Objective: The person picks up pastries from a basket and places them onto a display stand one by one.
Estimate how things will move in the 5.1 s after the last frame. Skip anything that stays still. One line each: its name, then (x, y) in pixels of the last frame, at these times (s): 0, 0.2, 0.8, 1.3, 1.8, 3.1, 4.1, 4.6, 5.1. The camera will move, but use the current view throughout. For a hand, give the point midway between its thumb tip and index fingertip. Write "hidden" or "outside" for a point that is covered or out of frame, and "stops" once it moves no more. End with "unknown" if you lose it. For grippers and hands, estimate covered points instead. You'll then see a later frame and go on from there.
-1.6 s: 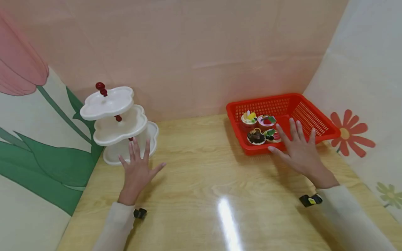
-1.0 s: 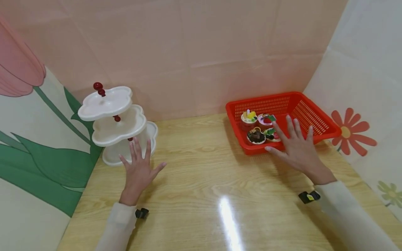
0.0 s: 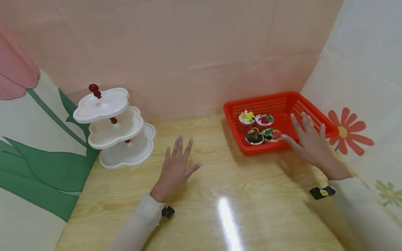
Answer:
left hand: (203, 152) (217, 152) (248, 152) (254, 155) stops
right hand: (296, 127) (308, 123) (330, 119) (330, 123) (330, 125) (330, 128) (334, 130) stops

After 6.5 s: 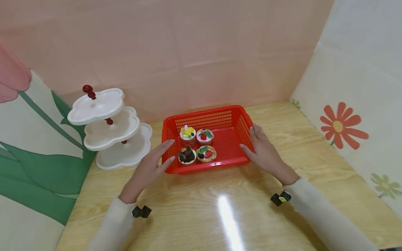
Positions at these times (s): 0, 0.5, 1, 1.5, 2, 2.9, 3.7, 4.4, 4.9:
pink cupcake with yellow fruit topping: (188, 135) (188, 135) (188, 135) (188, 135) (187, 135) (188, 136) (188, 132) (183, 124) (180, 124)
left hand: (182, 150) (191, 130) (194, 129) (195, 132) (195, 137) (194, 138) (195, 133) (190, 124) (186, 122)

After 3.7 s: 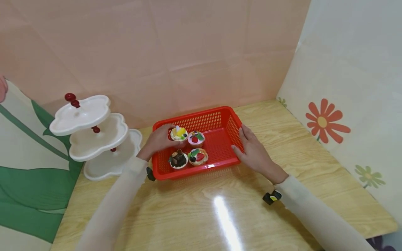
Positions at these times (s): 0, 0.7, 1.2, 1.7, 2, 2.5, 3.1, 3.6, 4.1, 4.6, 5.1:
pink cupcake with yellow fruit topping: (179, 135) (173, 128) (169, 128) (160, 127) (152, 126) (134, 120) (108, 113) (89, 105) (84, 105) stops
left hand: (186, 136) (180, 127) (175, 125) (166, 124) (158, 123) (139, 118) (112, 109) (94, 101) (89, 101) (90, 101) (92, 104)

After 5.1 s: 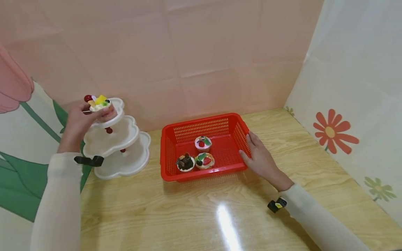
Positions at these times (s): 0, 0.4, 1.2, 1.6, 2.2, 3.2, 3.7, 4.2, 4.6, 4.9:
left hand: (108, 105) (97, 107) (108, 121) (147, 134) (175, 147) (193, 161) stops

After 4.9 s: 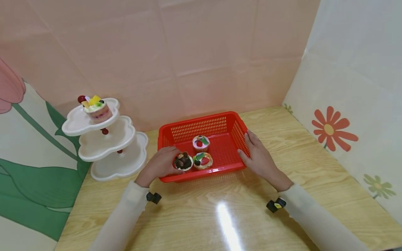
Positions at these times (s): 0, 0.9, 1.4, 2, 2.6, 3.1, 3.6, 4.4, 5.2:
pink cupcake with chocolate topping: (183, 162) (183, 157) (182, 155) (181, 151) (173, 144) (149, 142) (108, 137) (65, 125) (66, 114)
left hand: (190, 163) (191, 158) (190, 155) (188, 150) (179, 144) (154, 141) (112, 136) (67, 123) (70, 112)

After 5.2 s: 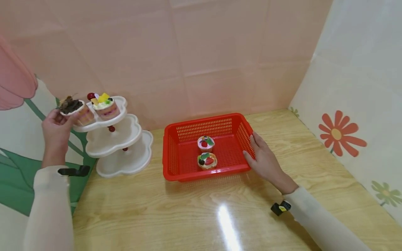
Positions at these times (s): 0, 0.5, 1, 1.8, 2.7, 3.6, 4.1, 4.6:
left hand: (81, 109) (86, 111) (55, 113) (138, 136) (189, 147) (209, 154) (214, 158) (216, 161)

